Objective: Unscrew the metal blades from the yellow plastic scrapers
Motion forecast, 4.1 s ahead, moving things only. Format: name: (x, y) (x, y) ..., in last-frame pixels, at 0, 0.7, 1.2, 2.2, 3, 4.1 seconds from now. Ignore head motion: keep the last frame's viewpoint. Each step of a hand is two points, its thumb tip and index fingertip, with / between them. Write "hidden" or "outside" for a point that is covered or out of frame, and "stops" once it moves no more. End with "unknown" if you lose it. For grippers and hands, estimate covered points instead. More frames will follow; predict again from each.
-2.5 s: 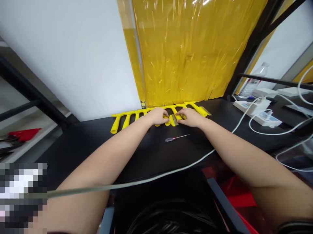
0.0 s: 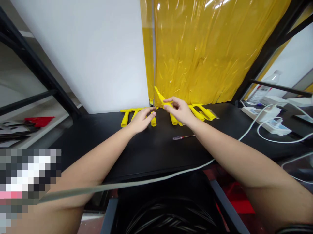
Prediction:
small screwdriver with purple handle: (182, 137) (177, 138) (172, 114) (169, 117) (168, 122) (168, 122)
yellow plastic scraper: (165, 104) (146, 120) (159, 135) stops
metal blade with yellow clamp plate: hidden (159, 108) (169, 135) stops
left hand: (156, 113)/(158, 110) (154, 120)/(153, 119) (159, 141)/(162, 134) (160, 139)/(164, 136) stops
right hand: (164, 107)/(163, 104) (179, 140)/(177, 137) (172, 110)/(174, 103) (167, 113)/(172, 111) (166, 108)/(169, 111) (166, 105)/(167, 112)

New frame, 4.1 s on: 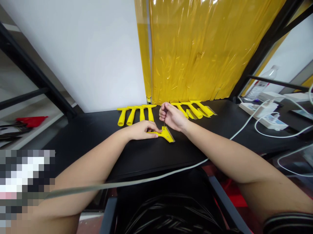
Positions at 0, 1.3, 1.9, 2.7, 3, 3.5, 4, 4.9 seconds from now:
small screwdriver with purple handle: (165, 119) (166, 117) (167, 118) (172, 113) (173, 118) (169, 125) (171, 126) (172, 122)
right hand: (163, 102)/(164, 109) (165, 100)/(167, 108) (165, 101)/(163, 109) (172, 97)/(169, 107) (171, 107)/(174, 116) (166, 119)/(170, 118) (173, 120)/(167, 118) (168, 109)/(170, 120)

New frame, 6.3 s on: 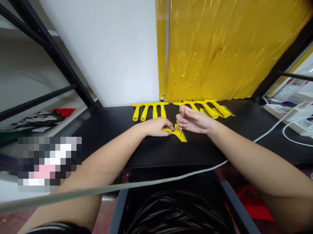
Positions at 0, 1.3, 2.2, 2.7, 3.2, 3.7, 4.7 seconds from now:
small screwdriver with purple handle: (183, 124) (184, 122) (187, 125) (186, 125) (188, 125) (187, 116) (184, 115)
yellow plastic scraper: (171, 131) (171, 130) (170, 130) (169, 130) (169, 129) (168, 126) (166, 120)
left hand: (170, 134)/(174, 133) (170, 134)/(174, 132) (170, 133)/(172, 131) (169, 133)/(174, 129) (170, 133)/(172, 128) (169, 130)/(171, 126) (167, 123)/(169, 120)
right hand: (185, 109)/(184, 116) (184, 105)/(185, 117) (183, 137)/(179, 128) (183, 138)/(179, 128) (183, 138)/(181, 131) (182, 125)/(179, 119) (178, 119)/(177, 118)

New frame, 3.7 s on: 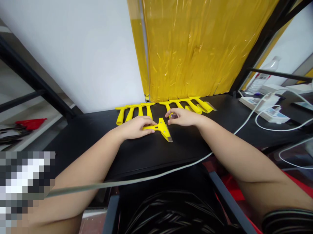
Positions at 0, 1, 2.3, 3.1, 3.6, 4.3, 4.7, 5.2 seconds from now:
small screwdriver with purple handle: (172, 116) (169, 115) (169, 112) (168, 123) (159, 138) (168, 124) (168, 113) hidden
yellow plastic scraper: (154, 127) (151, 122) (151, 115) (140, 112) (140, 112) (138, 116) (151, 122) (173, 105)
left hand: (155, 132)/(158, 127) (153, 125)/(155, 121) (153, 119)/(153, 113) (141, 114)/(141, 110) (141, 115)/(140, 111) (144, 115)/(141, 112) (157, 112)/(149, 112) (163, 124)/(163, 122)
right hand: (168, 125)/(165, 120) (163, 119)/(163, 119) (161, 119)/(162, 115) (163, 133)/(163, 131) (157, 145)/(153, 145) (165, 131)/(164, 130) (157, 118)/(159, 116) (168, 108)/(170, 104)

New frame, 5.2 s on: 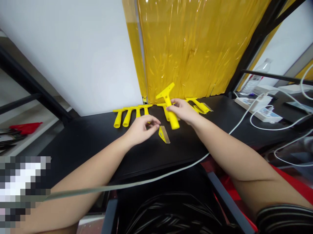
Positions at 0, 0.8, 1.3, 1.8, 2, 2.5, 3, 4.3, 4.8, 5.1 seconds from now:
small screwdriver with purple handle: hidden hidden hidden hidden (170, 111) (169, 113) (169, 114) (164, 117) stops
yellow plastic scraper: (170, 107) (181, 99) (180, 102) (164, 110) (159, 113) (152, 114) (156, 113) stops
metal blade with yellow clamp plate: (164, 135) (161, 121) (163, 116) stops
left hand: (161, 126)/(160, 124) (157, 124)/(160, 125) (159, 117)/(164, 117) (171, 119)/(164, 111) (164, 121)/(159, 111) (158, 119)/(157, 114) (159, 115)/(158, 112) (148, 125)/(146, 111) (142, 123)/(142, 114) (141, 123)/(141, 114)
right hand: (165, 110)/(167, 106) (176, 101)/(177, 99) (175, 103)/(176, 103) (162, 108)/(164, 110) (164, 114)/(166, 113) (165, 119)/(166, 114) (165, 119)/(166, 114) (160, 121)/(158, 117) stops

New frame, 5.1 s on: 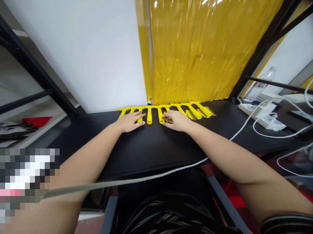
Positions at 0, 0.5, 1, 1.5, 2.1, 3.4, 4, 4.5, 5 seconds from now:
small screwdriver with purple handle: (168, 120) (171, 117) (172, 115) (172, 116) (170, 118) (174, 117) (184, 113) (200, 107) (170, 102)
yellow plastic scraper: (150, 115) (150, 115) (150, 115) (150, 115) (150, 115) (145, 103) (143, 110) (147, 107) (152, 122)
yellow plastic scraper: (122, 114) (119, 113) (118, 112) (118, 112) (114, 117) stops
left hand: (145, 123)/(145, 114) (136, 116)/(135, 114) (130, 112)/(128, 110) (129, 113)/(126, 111) (148, 116)/(149, 111) (143, 109)/(141, 102) (152, 125)/(151, 110) (148, 115)/(148, 113) (148, 127)/(151, 122)
right hand: (164, 124)/(162, 119) (166, 121)/(165, 117) (168, 120)/(167, 116) (169, 120)/(168, 116) (167, 121)/(164, 117) (169, 126)/(167, 126) unknown

